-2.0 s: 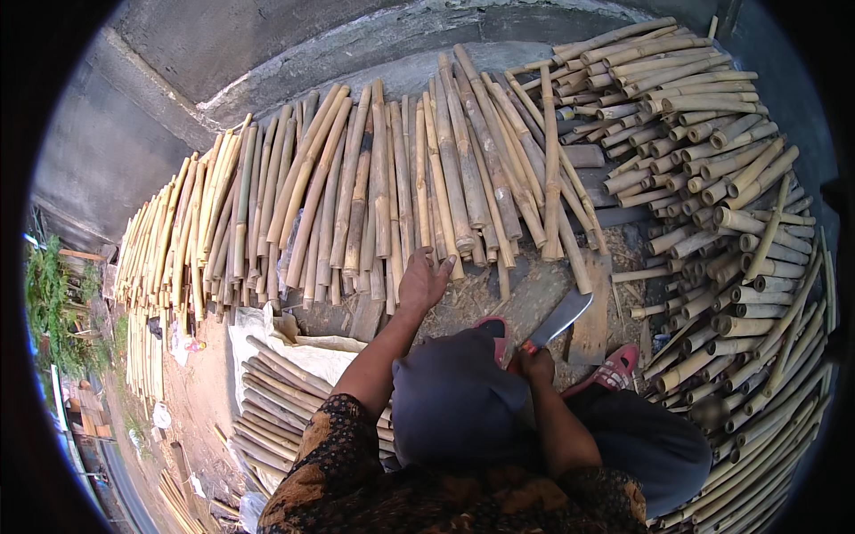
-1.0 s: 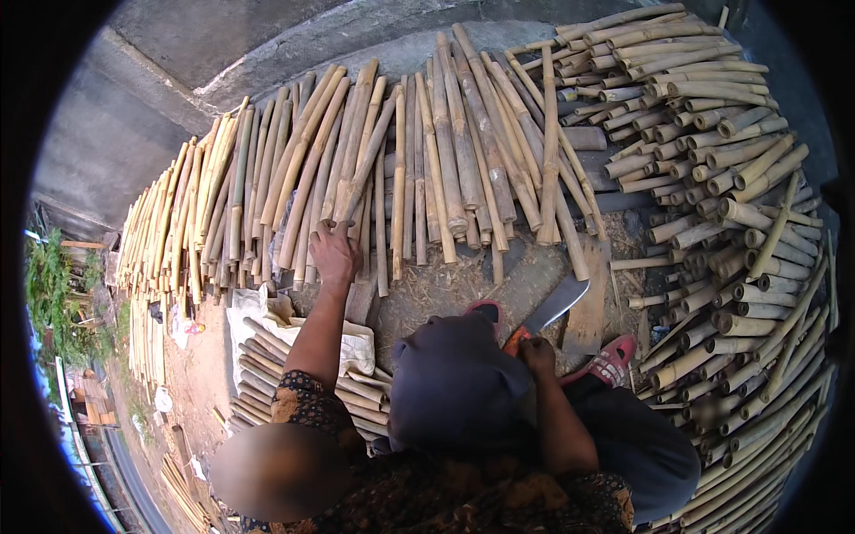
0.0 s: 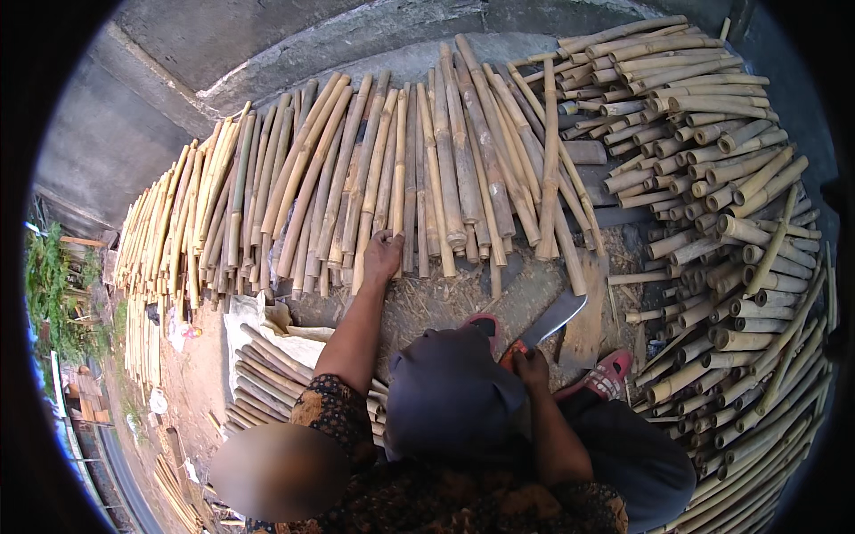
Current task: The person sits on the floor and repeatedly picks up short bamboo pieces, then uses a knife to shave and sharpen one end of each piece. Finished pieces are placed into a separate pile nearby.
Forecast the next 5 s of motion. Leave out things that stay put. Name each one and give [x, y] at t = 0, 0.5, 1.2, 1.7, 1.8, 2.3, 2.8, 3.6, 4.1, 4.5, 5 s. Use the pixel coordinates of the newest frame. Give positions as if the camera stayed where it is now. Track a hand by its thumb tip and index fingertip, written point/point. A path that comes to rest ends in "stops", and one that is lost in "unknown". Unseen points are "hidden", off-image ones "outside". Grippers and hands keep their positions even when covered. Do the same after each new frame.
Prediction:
machete with orange handle: [546, 323] [550, 321] [551, 324] [575, 340] [580, 343] [574, 326] [578, 335] [584, 332] stops
slim tan bamboo piece: [409, 184] [409, 184] [301, 182] [336, 215] [400, 216] [535, 264] [526, 186] [295, 443] hidden hidden hidden
weathered gray-brown bamboo piece: [421, 184] [421, 184] [421, 184] [421, 184] [421, 184] [421, 184] [421, 184] [421, 184] [421, 184] [387, 189] [283, 213]
left hand: [402, 231]/[399, 234] [390, 252]/[386, 245] [211, 235]/[221, 229] [99, 149]/[134, 107] [173, 114]/[217, 89] [375, 110]/[459, 155] [552, 232]/[550, 226] [281, 430]/[276, 428] [356, 312]/[362, 314] [375, 239]/[385, 247] [174, 252]/[188, 232]
right hand: [516, 350]/[521, 361] [516, 351]/[524, 360] [510, 350]/[521, 352] [549, 354]/[545, 360] [551, 362]/[547, 364] [549, 356]/[551, 359] [548, 367]/[553, 371] [552, 360]/[560, 367] [551, 365]/[563, 371] [553, 366]/[560, 374] [556, 363]/[561, 367]

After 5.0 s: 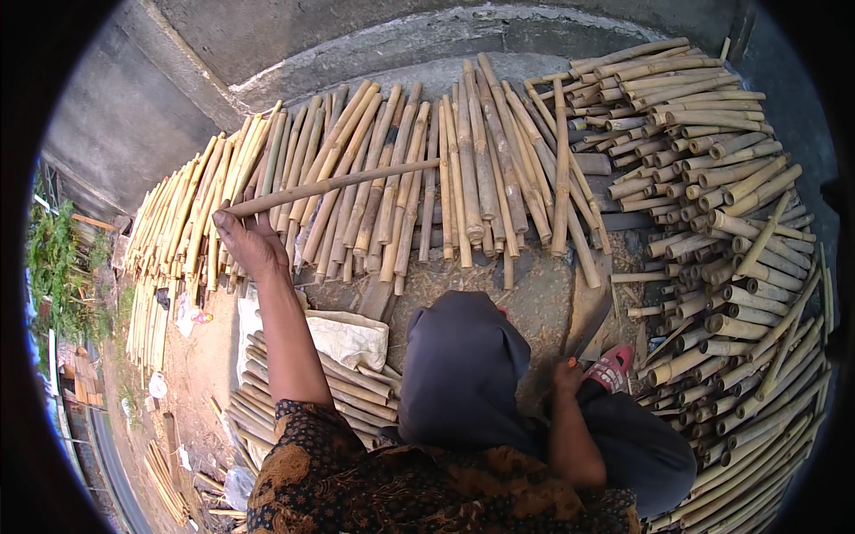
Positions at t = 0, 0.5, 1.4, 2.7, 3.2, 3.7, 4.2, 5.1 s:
machete with orange handle: [589, 327] [603, 314] [577, 328] [570, 327] [578, 331] [504, 218] [561, 229] [527, 230]
weathered gray-brown bamboo piece: [334, 183] [414, 217] [525, 241] [521, 237] [518, 231] [578, 242] [605, 264] [608, 291]
left hand: [218, 212]/[230, 200] [199, 148]/[238, 135] [376, 115]/[416, 129] [364, 115]/[399, 138] [352, 120]/[404, 130] [427, 119]/[466, 148] [461, 147]/[497, 187] [441, 162]/[493, 221]
right hand: [561, 362]/[566, 366] [577, 337]/[579, 342] [555, 365]/[555, 371] [552, 367]/[552, 372] [556, 368]/[557, 374] [520, 320]/[533, 319] [541, 312]/[548, 320] [538, 326]/[549, 328]

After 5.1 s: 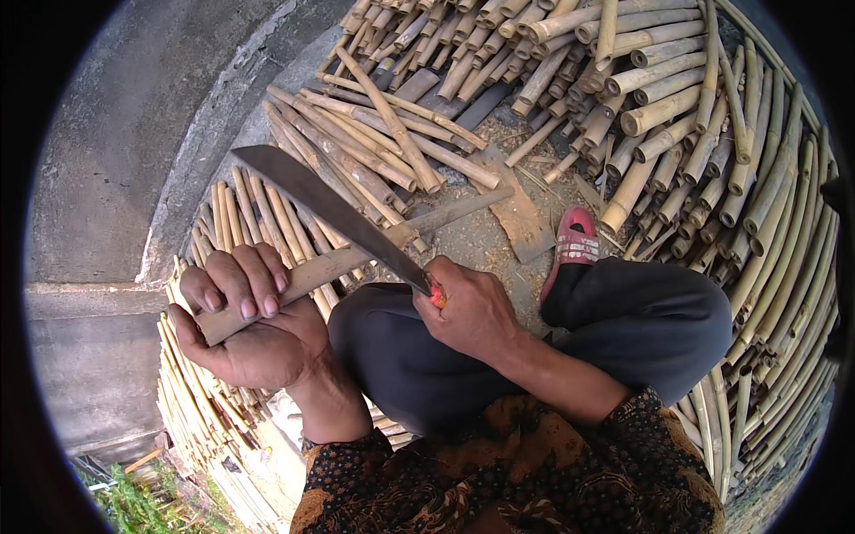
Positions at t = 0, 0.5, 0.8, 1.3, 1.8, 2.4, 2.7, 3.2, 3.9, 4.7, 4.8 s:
machete with orange handle: [345, 220] [358, 214] [407, 199] [344, 220] [366, 206] [458, 215] [521, 229] [530, 227] stops
weathered gray-brown bamboo piece: [366, 250] [359, 259] [361, 250] [367, 254] [366, 250] [357, 238] [331, 184] [294, 259] [393, 467] hidden hidden
yellow bamboo piece with knobby end: hidden hidden hidden hidden hidden hidden hidden [312, 217] [312, 217] [301, 227] [297, 233]
left hand: [166, 306]/[213, 307] [160, 331]/[214, 312] [163, 304]/[211, 297] [157, 322]/[218, 313] [164, 304]/[216, 305] [144, 276]/[186, 280] [284, 195]/[287, 157] [291, 261]/[299, 256] [369, 464]/[372, 472] [328, 288]/[343, 277] [320, 295]/[334, 283]
right hand: [425, 285]/[442, 276] [430, 286]/[443, 277] [441, 280]/[457, 271] [430, 286]/[443, 278] [432, 292]/[445, 282] [478, 266]/[487, 267] [520, 273]/[527, 277] [527, 270]/[535, 276] stops

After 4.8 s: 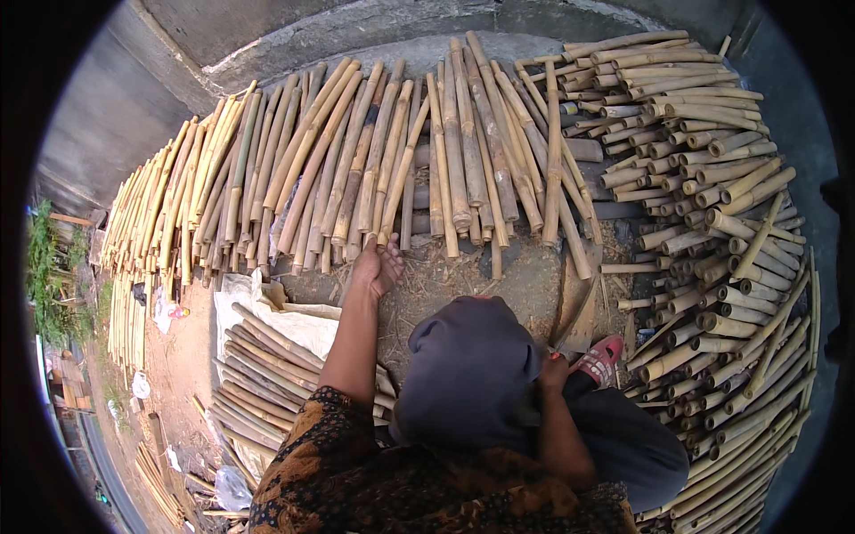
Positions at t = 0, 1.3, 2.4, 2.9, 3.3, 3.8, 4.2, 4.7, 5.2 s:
machete with orange handle: [570, 318] [616, 288] [573, 311] [573, 319] [573, 316] [574, 316] [571, 319] [578, 319] [586, 312]
yellow bamboo piece with knobby end: [402, 168] [445, 205] [570, 190] [617, 200] [610, 197] [588, 202] [583, 203] [576, 201] [541, 207]
left hand: [372, 234]/[394, 237] outside [621, 46]/[617, 72] [719, 81]/[701, 101] [696, 72]/[685, 91] [633, 58]/[652, 109] [626, 63]/[643, 112] [599, 55]/[626, 109] [496, 52]/[536, 106]
right hand: [545, 353]/[547, 362] [586, 327]/[583, 333] [553, 349]/[555, 353] [554, 350]/[552, 356] stops

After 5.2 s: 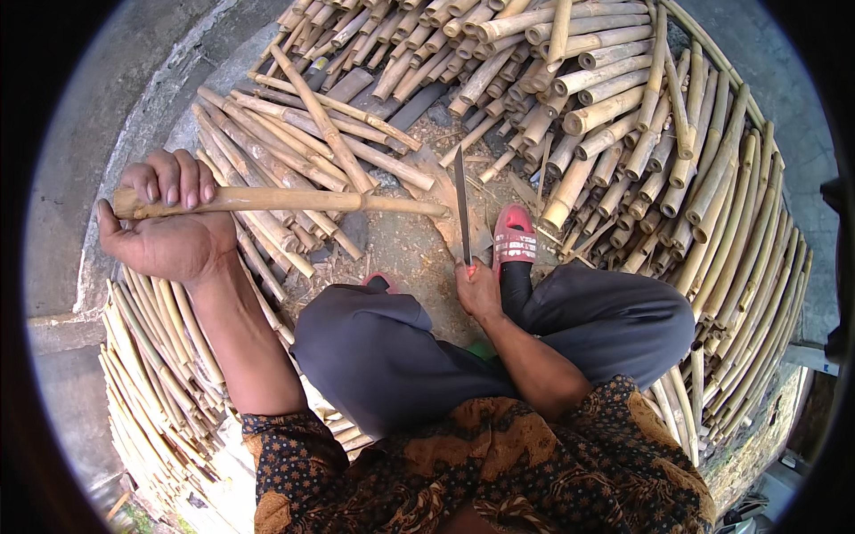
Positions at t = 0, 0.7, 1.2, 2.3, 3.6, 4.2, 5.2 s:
machete with orange handle: [462, 211] [462, 220] [461, 231] [384, 194] [393, 178] [419, 190] [473, 232]
yellow bamboo piece with knobby end: [291, 199] [292, 222] [295, 236] [322, 231] [331, 242] [328, 230] [199, 298]
left hand: [105, 203]/[150, 194] [110, 251]/[147, 235] [107, 280]/[148, 267] [103, 235]/[162, 276] [87, 274]/[171, 316] [89, 233]/[163, 287] [211, 297]/[218, 289]
right hand: [462, 266]/[465, 276] [465, 267]/[473, 278] [470, 272]/[475, 279] [418, 257]/[430, 269] [420, 252]/[431, 266] [425, 251]/[437, 261] [470, 268]/[482, 274]

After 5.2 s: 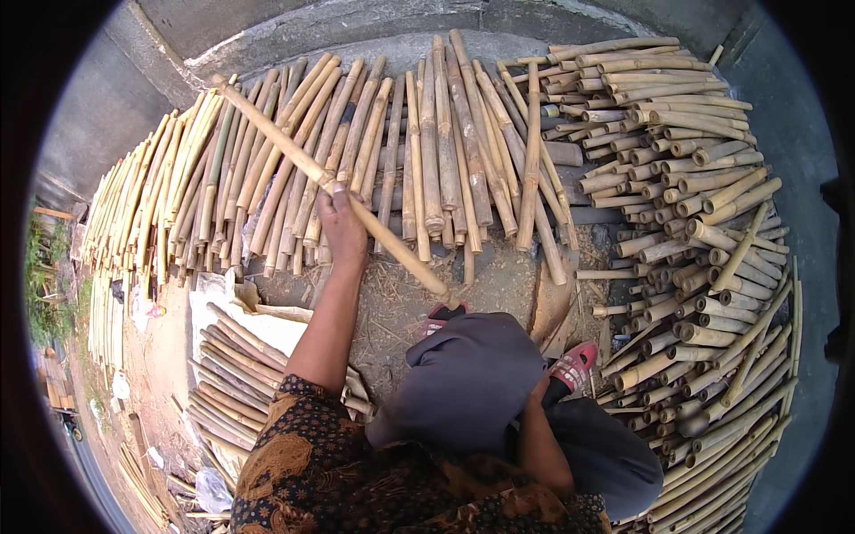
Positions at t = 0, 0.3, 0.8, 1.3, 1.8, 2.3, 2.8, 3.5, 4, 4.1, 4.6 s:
machete with orange handle: [549, 336] [554, 327] [563, 325] [557, 323] [556, 330] [551, 323] [590, 302] [611, 266] [627, 263] [597, 270] [598, 272]
yellow bamboo piece with knobby end: [327, 183] [224, 356] [267, 419] hidden hidden hidden hidden hidden hidden hidden hidden
smooth pale yellow bamboo piece: [415, 167] [415, 167] [415, 167] [415, 167] [409, 169] [402, 138] [498, 190] [533, 196] [554, 237] [558, 240] [540, 241]
left hand: [340, 194]/[348, 194] [218, 344]/[212, 349] [251, 397]/[246, 404] [269, 315]/[261, 312] [415, 247]/[425, 253] [436, 232]/[431, 229] [516, 163]/[522, 162] [631, 52]/[633, 130] [667, 171]/[624, 232] [679, 193]/[625, 239] [605, 176]/[604, 236]
right hand: [525, 359]/[526, 370] [527, 356]/[529, 366] [533, 355]/[540, 362] [529, 354]/[534, 365] [527, 358]/[533, 370] [528, 356]/[534, 368] [558, 336]/[549, 348] [576, 335]/[577, 335] [582, 341]/[580, 342] [568, 335]/[567, 340] [562, 334]/[558, 343]

